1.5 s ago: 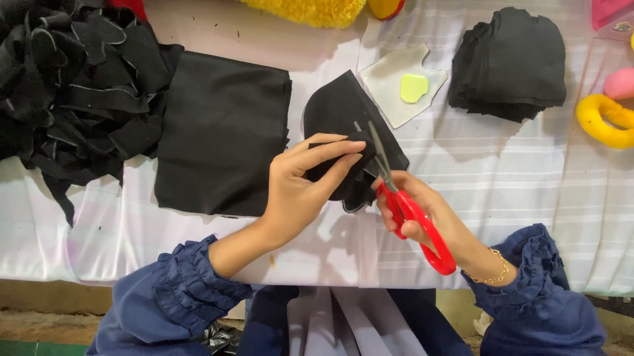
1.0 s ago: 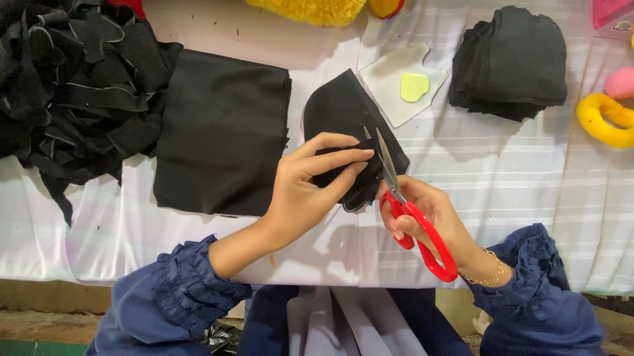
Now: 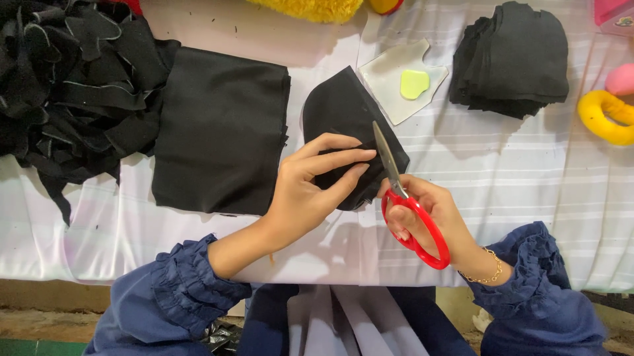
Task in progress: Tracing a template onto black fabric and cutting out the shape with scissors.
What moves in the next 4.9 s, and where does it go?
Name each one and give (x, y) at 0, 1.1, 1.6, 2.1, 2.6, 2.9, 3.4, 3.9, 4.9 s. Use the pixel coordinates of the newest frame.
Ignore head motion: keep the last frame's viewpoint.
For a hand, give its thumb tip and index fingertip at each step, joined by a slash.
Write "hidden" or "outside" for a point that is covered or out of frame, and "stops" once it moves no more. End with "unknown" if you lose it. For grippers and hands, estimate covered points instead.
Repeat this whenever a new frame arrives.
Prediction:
left hand: (361, 164)/(371, 150) (355, 157)/(350, 119) (352, 153)/(333, 103) (349, 150)/(330, 102) (348, 150)/(329, 103) (351, 153)/(334, 105) (350, 153)/(332, 105) (351, 152)/(332, 104) (375, 199)/(377, 176)
right hand: (387, 213)/(377, 195) (394, 227)/(378, 199) (399, 223)/(383, 214) (392, 218)/(382, 215) (393, 206)/(381, 201) (395, 223)/(374, 207) (392, 208)/(379, 207) (403, 230)/(374, 207) (380, 228)/(385, 167)

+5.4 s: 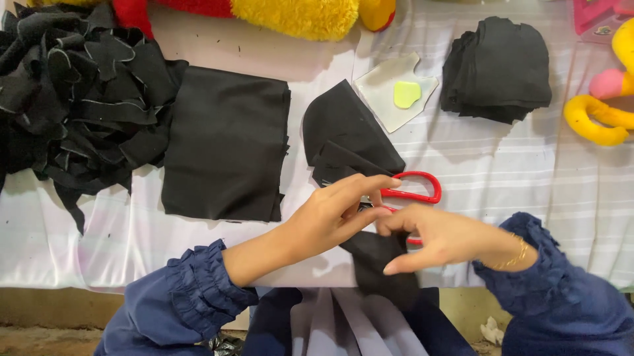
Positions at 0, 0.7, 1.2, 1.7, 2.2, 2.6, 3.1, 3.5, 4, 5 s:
red-handled scissors: (394, 202) (394, 202) (394, 202) (385, 205) (472, 188) (478, 194) stops
curved black fabric piece: (347, 137) (347, 137) (347, 137) (349, 143) (352, 144) (349, 144) (366, 165) (360, 193) (333, 213) (349, 75)
small black fabric cutout: (382, 265) (498, 47) (507, 57) (510, 62) stops
left hand: (383, 211)/(395, 182) (361, 176)/(375, 156) (361, 174)/(376, 157) (341, 171)/(345, 152) (341, 176)/(351, 161) (364, 201)/(377, 191) (346, 152)/(334, 147) (302, 171)/(296, 165) (134, 172)/(211, 170) (212, 93)/(260, 65)
right hand: (389, 263)/(383, 252) (544, 46)/(509, 35) (545, 83)/(528, 63) (402, 226)/(392, 186) (473, 202)/(483, 175) (363, 211)/(373, 182) (428, 167)/(410, 164) (490, 166)/(460, 133) (490, 174)/(457, 180) (490, 107)/(446, 86)

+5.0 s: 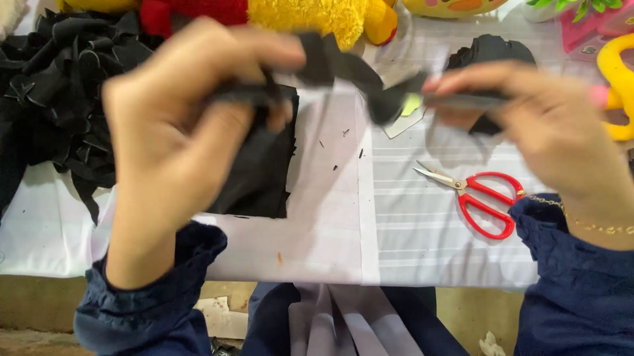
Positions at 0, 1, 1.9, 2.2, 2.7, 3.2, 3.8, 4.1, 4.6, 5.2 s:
curved black fabric piece: (359, 75) (350, 169) stops
white pattern template: (399, 115) (399, 115) (399, 115) (399, 115) (395, 102) (364, 117) (352, 188) (353, 196) (355, 201) (358, 203)
yellow-green tailor's chalk: (411, 104) (411, 104) (411, 104) (405, 107) (421, 119) (438, 132) stops
left hand: (245, 85)/(288, 62) (334, 233)/(351, 178) (372, 239)/(378, 168) (370, 239)/(372, 174) (369, 238)/(370, 174) (350, 180)/(356, 159) (332, 164)/(338, 149) (333, 170)/(339, 162) (338, 181)/(341, 168) (338, 183)/(341, 169)
right hand: (481, 109)/(442, 90) (389, 226)/(365, 207) (404, 124)/(403, 97) (406, 120)/(401, 105) (397, 143)/(394, 106) (402, 150)/(375, 132) (369, 219)/(346, 207) (368, 230)/(348, 216) (370, 231)/(348, 219) (366, 248)/(367, 246)

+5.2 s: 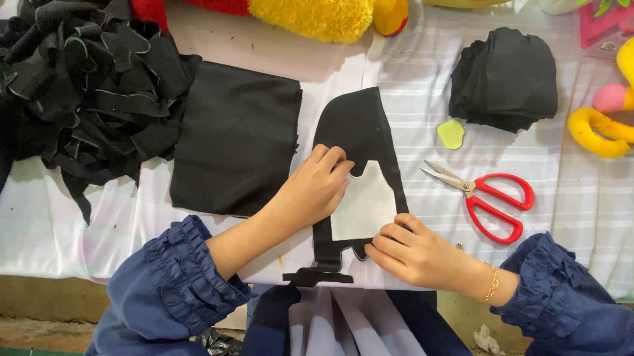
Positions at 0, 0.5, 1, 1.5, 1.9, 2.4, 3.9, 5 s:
yellow-green tailor's chalk: (451, 133) (451, 133) (451, 133) (451, 133) (451, 133) (451, 133) (389, 159) (375, 156)
left hand: (343, 183)/(346, 168) (344, 178)/(344, 178) (349, 210)/(346, 168) (350, 206)/(349, 169) (349, 205)/(350, 171) (342, 202)/(357, 195) (373, 234)/(386, 200) (370, 232)/(389, 199)
right hand: (371, 252)/(372, 250) (372, 256)/(373, 258) (382, 220)/(367, 198) (372, 231)/(364, 201) (369, 234)/(362, 203) (395, 188)/(398, 166) (386, 153)/(385, 153) (377, 159)/(371, 151)

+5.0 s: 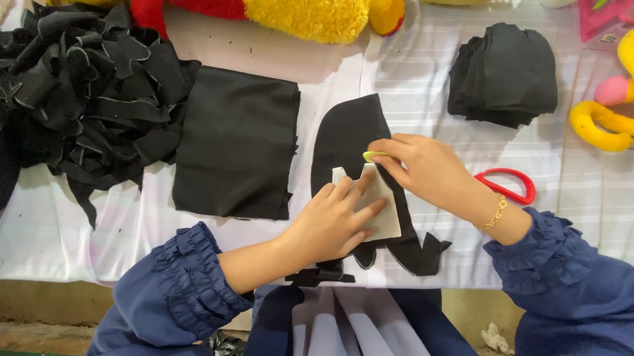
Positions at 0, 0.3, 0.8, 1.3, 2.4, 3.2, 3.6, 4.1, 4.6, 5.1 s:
yellow-green tailor's chalk: (373, 156) (364, 158) (373, 155) (371, 150) (361, 167) (364, 155) (364, 153) (351, 160) (346, 173) (342, 158)
left hand: (371, 232)/(389, 199) (372, 233)/(388, 200) (371, 231)/(389, 199) (370, 231)/(390, 198) (371, 229)/(385, 202) (372, 231)/(379, 206) (369, 236)/(345, 207) stops
right hand: (376, 159)/(371, 152) (368, 160)/(363, 155) (378, 157)/(372, 151) (375, 152)/(365, 147) (374, 164)/(365, 165) (365, 154)/(357, 153) (366, 153)/(361, 149) (354, 159)/(347, 160) (355, 173)/(345, 169) (349, 160)/(348, 155)

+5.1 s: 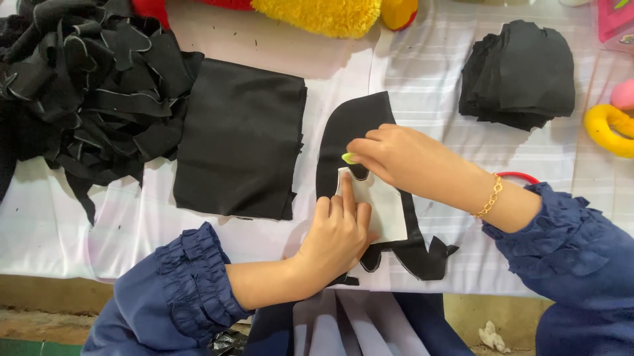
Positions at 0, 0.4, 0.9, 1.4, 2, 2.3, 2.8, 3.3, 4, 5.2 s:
yellow-green tailor's chalk: (350, 158) (334, 161) (343, 162) (331, 166) (339, 155) (336, 177) (329, 201) (413, 162) (417, 208) (411, 234)
left hand: (375, 230)/(352, 212) (372, 233)/(352, 212) (373, 232)/(352, 213) (371, 230)/(368, 197) (375, 227)/(371, 194) (373, 228)/(369, 195) (373, 232)/(367, 203) (373, 226)/(384, 191) (349, 224)/(400, 203) (342, 220)/(391, 200)
right hand: (357, 160)/(355, 155) (338, 162)/(337, 156) (346, 162)/(345, 158) (340, 169)/(337, 164) (351, 156)/(346, 153) (358, 172)/(342, 174) (346, 198)/(336, 200) (414, 158)/(409, 162) (417, 206)/(437, 227) (413, 234)/(402, 224)

